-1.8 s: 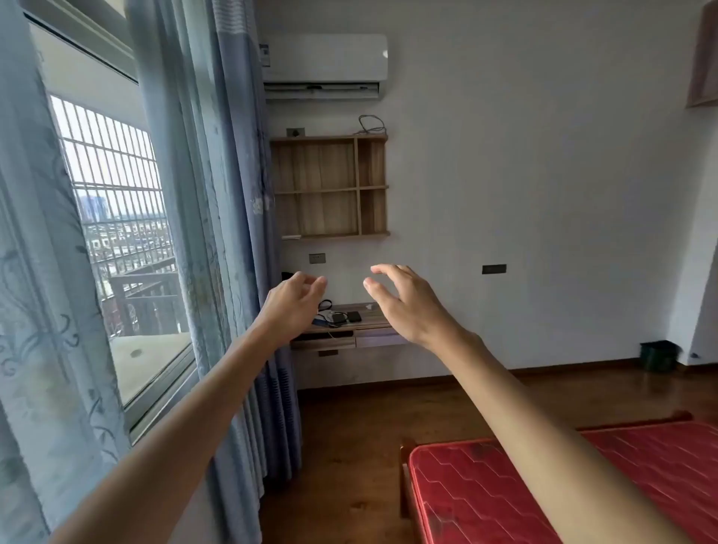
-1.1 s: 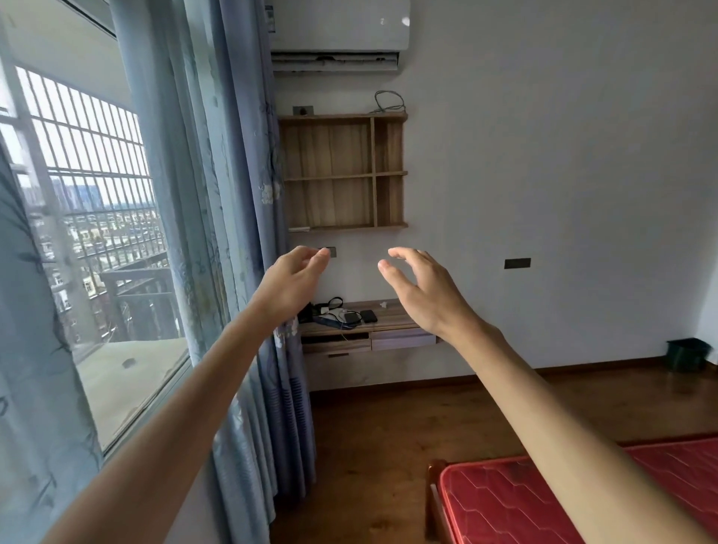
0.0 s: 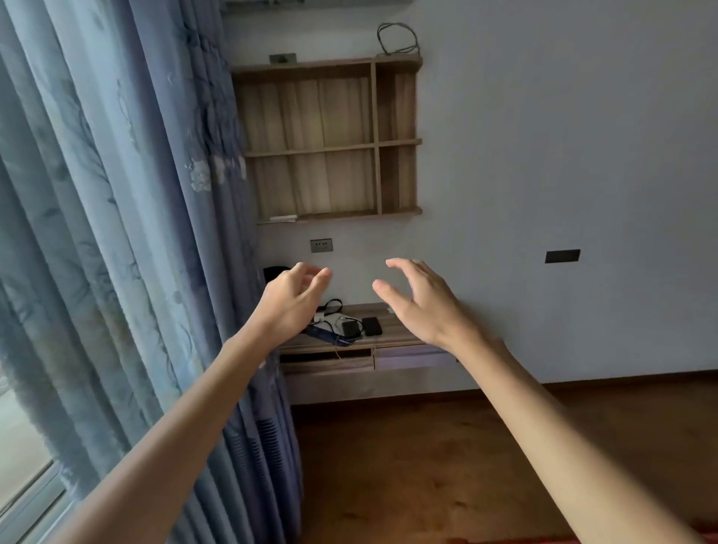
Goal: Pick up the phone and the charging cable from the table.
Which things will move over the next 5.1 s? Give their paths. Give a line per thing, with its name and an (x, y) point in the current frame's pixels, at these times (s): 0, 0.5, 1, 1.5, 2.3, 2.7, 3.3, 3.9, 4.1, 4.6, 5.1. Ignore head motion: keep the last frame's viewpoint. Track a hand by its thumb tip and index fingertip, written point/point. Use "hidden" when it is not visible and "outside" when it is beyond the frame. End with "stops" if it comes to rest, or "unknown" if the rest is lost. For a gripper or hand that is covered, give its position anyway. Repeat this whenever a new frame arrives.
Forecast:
smartphone in blue-gray cartoon case: (351, 329) (351, 329) (351, 329) (351, 329) (351, 329) (351, 329) (351, 329) (351, 329) (350, 328) (352, 326) (364, 319)
left hand: (327, 268)/(324, 272) (322, 252)/(322, 255) (308, 241)/(307, 246) (321, 236)/(320, 239) (335, 241)/(334, 244) (328, 247)/(330, 249) (332, 272)/(333, 276) (346, 311)/(347, 317) (347, 318)/(345, 323) (351, 317)/(348, 319) (361, 311)/(363, 311)
right hand: (377, 280)/(386, 260) (356, 258)/(365, 244) (339, 239)/(347, 232) (350, 234)/(355, 229) (353, 237)/(357, 234) (341, 245)/(345, 243) (341, 274)/(345, 275) (349, 319)/(353, 319) (351, 324)/(355, 324) (353, 321)/(359, 322) (367, 311)/(369, 314)

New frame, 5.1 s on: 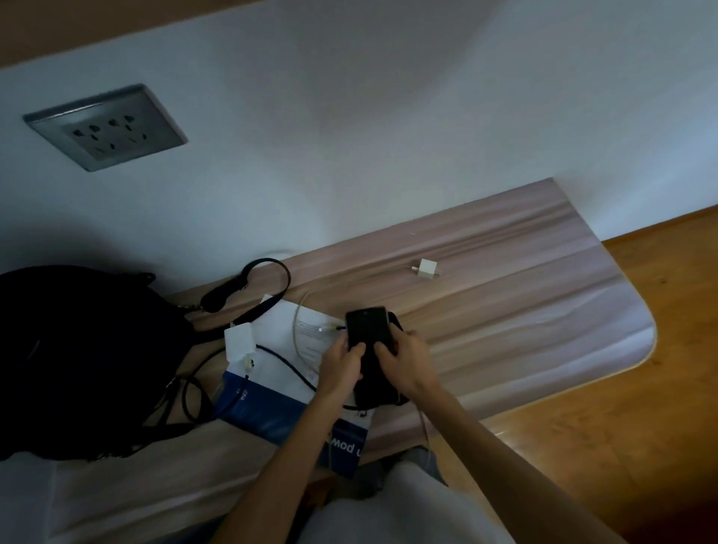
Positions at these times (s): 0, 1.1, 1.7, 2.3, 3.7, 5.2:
smartphone in blue-gray cartoon case: (371, 357) (506, 331) (501, 334) stops
black charging cable with white charger: (283, 362) (283, 362) (283, 362) (306, 371) (340, 311) (339, 275)
left hand: (361, 344)/(365, 331) (501, 316)/(501, 308) (440, 328)/(443, 318) (393, 377)/(388, 386) (316, 298)/(285, 260) (258, 225)/(266, 198)
right hand: (379, 341)/(381, 332) (523, 331)/(519, 334) (461, 333)/(464, 333) (416, 327)/(418, 334) (312, 279)/(310, 295) (296, 258)/(310, 283)

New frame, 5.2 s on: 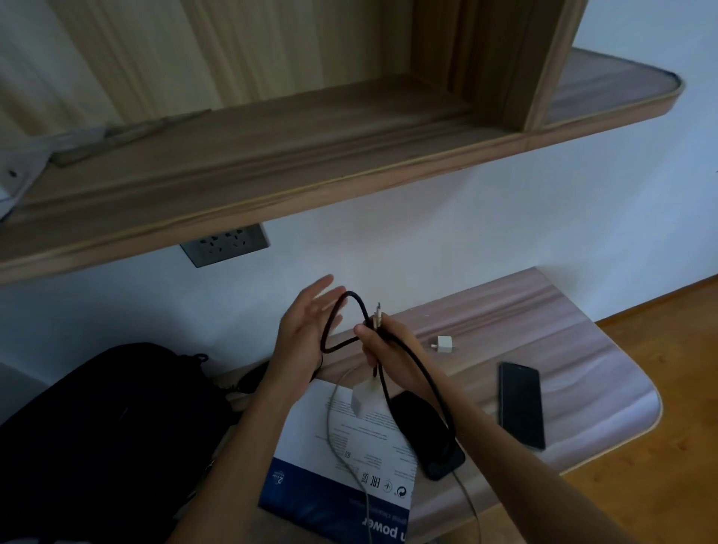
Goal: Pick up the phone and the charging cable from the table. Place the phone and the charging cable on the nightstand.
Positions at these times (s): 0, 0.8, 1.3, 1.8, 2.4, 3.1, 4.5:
smartphone in blue-gray cartoon case: (522, 405) (522, 405) (522, 405) (520, 402) (517, 400) (688, 404) outside
black charging cable with white charger: (377, 348) (395, 383) (401, 376) (427, 376) (459, 374) (585, 358) outside
left hand: (333, 300)/(339, 281) (394, 368)/(389, 380) (384, 362)/(393, 373) (425, 363)/(428, 376) (459, 351)/(470, 359) (591, 337)/(600, 353) outside
right hand: (357, 326)/(369, 346) (363, 318)/(367, 327) (442, 364)/(434, 358) (514, 402)/(524, 419) (502, 388)/(537, 392) (684, 386)/(686, 387) outside

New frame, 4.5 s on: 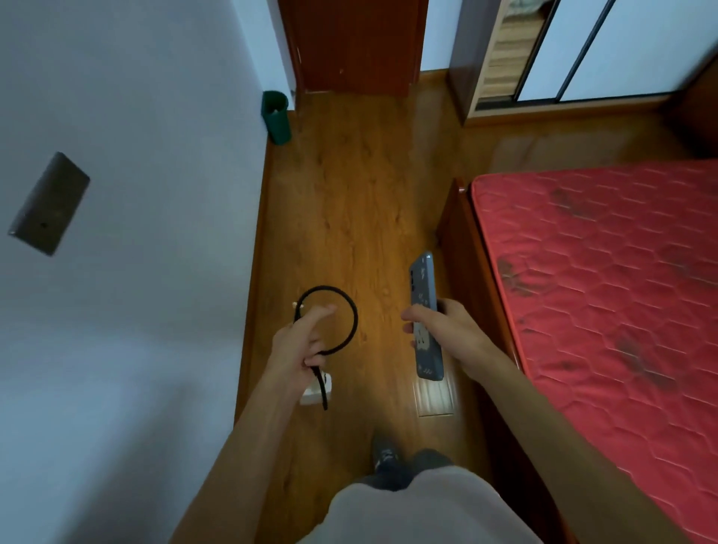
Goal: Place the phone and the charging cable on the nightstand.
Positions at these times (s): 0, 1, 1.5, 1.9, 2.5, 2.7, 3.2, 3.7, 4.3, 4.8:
smartphone in blue-gray cartoon case: (426, 316) (417, 70) (398, 22) outside outside outside outside outside outside outside
black charging cable with white charger: (321, 342) (349, 99) (341, 35) outside outside outside outside outside outside outside
left hand: (338, 308)/(325, 314) (345, 78)/(354, 92) (336, 25)/(341, 27) outside outside outside outside outside outside outside
right hand: (400, 312)/(407, 308) (410, 54)/(402, 76) outside/(392, 33) outside outside outside outside outside outside outside

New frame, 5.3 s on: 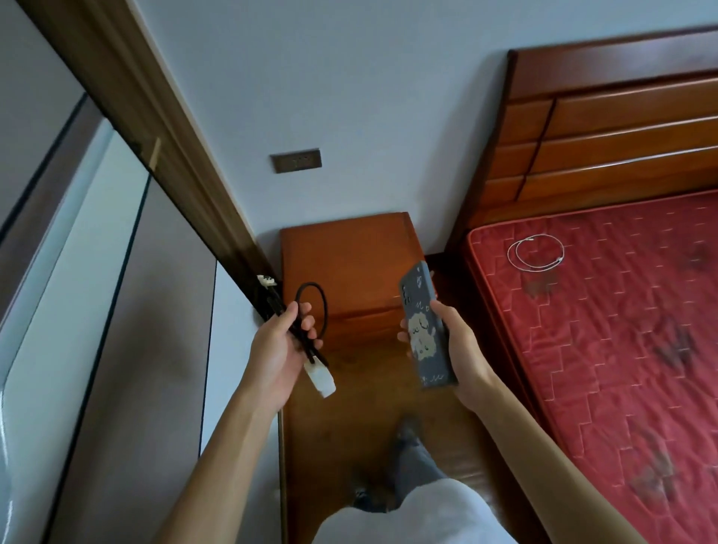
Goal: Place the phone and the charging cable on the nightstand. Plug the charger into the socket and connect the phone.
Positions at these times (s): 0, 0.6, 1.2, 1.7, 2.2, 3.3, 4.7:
smartphone in blue-gray cartoon case: (427, 326) (381, 233) (349, 265) (334, 271) stops
black charging cable with white charger: (303, 329) (315, 223) (314, 241) (309, 245) (303, 234) (291, 212) (288, 175)
left hand: (296, 306)/(312, 310) (307, 211)/(317, 212) (309, 238)/(317, 239) (300, 241)/(306, 242) (293, 232)/(298, 229) (282, 210)/(284, 207) (295, 166)/(296, 169)
right hand: (429, 304)/(408, 309) (371, 214)/(377, 230) (337, 254)/(357, 259) (324, 266)/(343, 261) (328, 264)/(329, 266) (314, 202)/(314, 201) (296, 177)/(304, 168)

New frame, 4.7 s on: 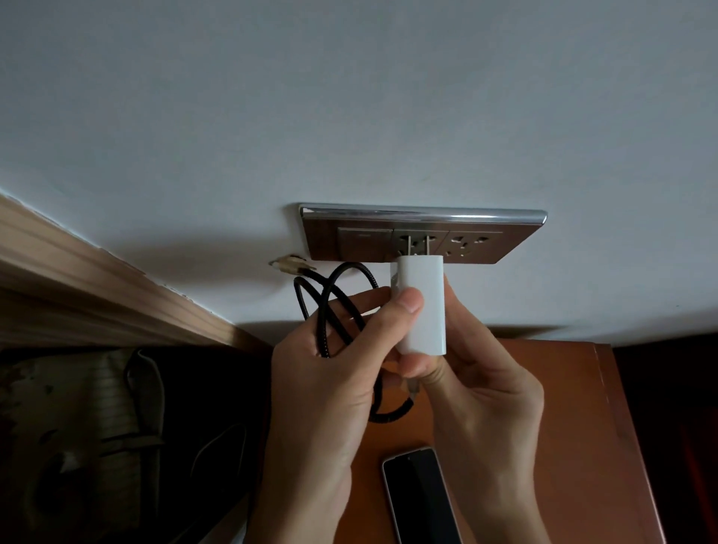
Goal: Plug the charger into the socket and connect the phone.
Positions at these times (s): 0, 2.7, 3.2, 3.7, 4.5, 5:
black charging cable with white charger: (365, 320) (379, 335) (376, 318) (365, 374) (344, 516) outside
right hand: (409, 355)/(437, 278) (405, 337)/(415, 271) (415, 322)/(406, 270) (424, 330)/(432, 263) outside outside

